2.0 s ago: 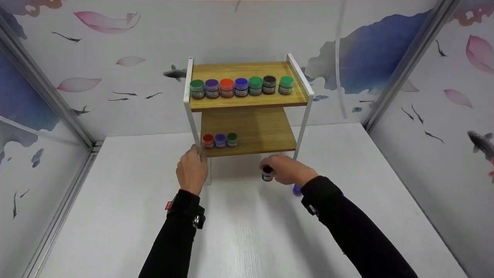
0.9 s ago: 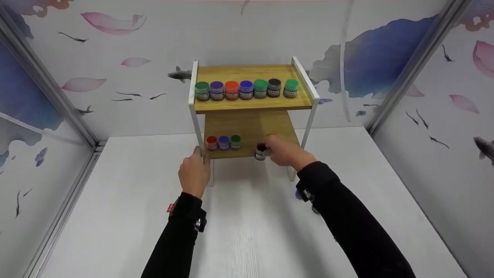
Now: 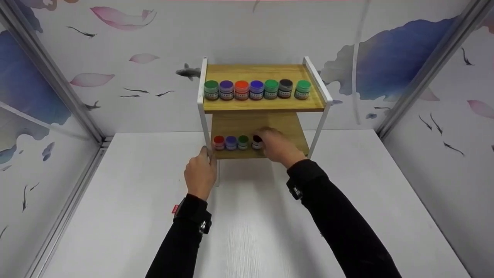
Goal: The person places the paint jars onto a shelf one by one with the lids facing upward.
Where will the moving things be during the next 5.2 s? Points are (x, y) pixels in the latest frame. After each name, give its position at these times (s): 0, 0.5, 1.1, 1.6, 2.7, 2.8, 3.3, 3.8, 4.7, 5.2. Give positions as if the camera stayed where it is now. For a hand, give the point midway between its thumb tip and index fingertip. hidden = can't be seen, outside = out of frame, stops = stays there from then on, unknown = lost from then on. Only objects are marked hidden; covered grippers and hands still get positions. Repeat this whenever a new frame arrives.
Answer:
right hand: (261, 141) (258, 141) (258, 141) (257, 139) (282, 149) (284, 151) (296, 172) (306, 188) (307, 200) (308, 198)

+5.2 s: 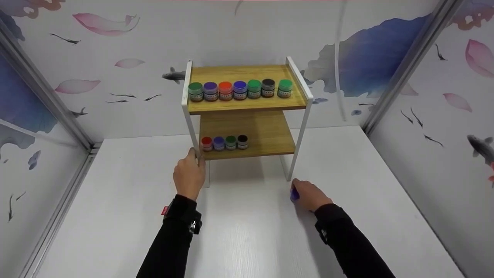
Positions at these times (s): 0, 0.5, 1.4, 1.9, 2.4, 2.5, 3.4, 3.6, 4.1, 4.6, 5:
blue-lidded paint jar: (296, 194) (294, 195) (292, 195) (293, 194) (292, 194) (293, 193) (292, 193) (291, 191) (288, 185) (286, 180) (285, 176)
right hand: (297, 195) (296, 195) (294, 192) (294, 192) (296, 193) (294, 193) (294, 191) (292, 190) (289, 185) (286, 180) (284, 176)

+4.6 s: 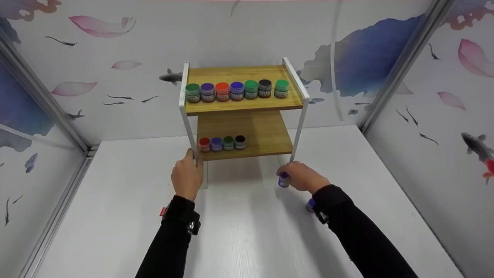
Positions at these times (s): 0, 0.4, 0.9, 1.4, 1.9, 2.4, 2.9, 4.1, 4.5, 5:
blue-lidded paint jar: (284, 180) (283, 176) (281, 170) (275, 161) (265, 153) (260, 146) (254, 142) stops
right hand: (284, 180) (282, 176) (281, 171) (275, 162) (266, 153) (259, 144) (257, 142) (252, 141) (257, 136) (270, 145)

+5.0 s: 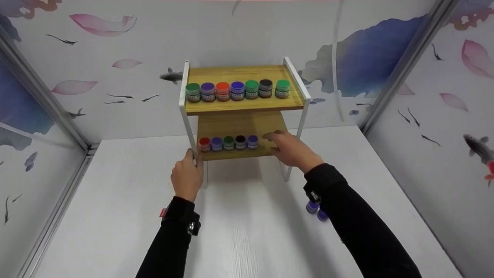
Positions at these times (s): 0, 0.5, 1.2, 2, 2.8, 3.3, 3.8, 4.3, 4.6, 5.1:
dark purple-lidded paint jar: (313, 207) (313, 207) (313, 207) (312, 204) (310, 201) (308, 200) (305, 198) (303, 196) (300, 191) (293, 184)
right hand: (270, 145) (285, 163) (308, 196) (312, 207) (310, 203) (309, 200) (305, 198) (303, 195) (300, 191) (294, 185)

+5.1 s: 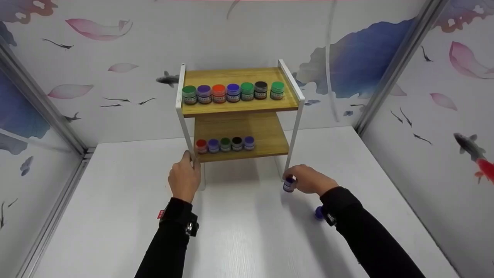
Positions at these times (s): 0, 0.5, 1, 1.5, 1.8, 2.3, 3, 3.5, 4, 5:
dark purple-lidded paint jar: (289, 184) (286, 179) (280, 171) (275, 159) (273, 153) (265, 145) (261, 142) stops
right hand: (290, 185) (287, 179) (281, 172) (277, 159) (274, 154) (266, 144) (264, 141) (263, 140) (260, 140) (279, 154)

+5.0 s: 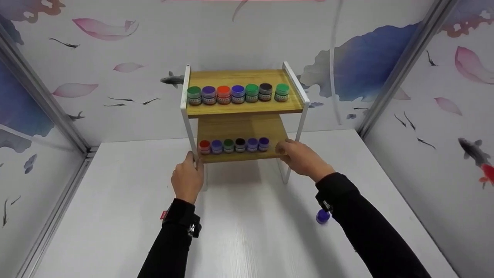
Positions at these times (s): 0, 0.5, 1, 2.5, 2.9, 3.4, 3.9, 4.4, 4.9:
blue-lidded paint jar: (323, 217) (323, 217) (323, 217) (319, 208) (318, 207) (316, 206) (313, 205) stops
right hand: (283, 156) (298, 179) (314, 202) (319, 214) (318, 208) (318, 205) (315, 202) stops

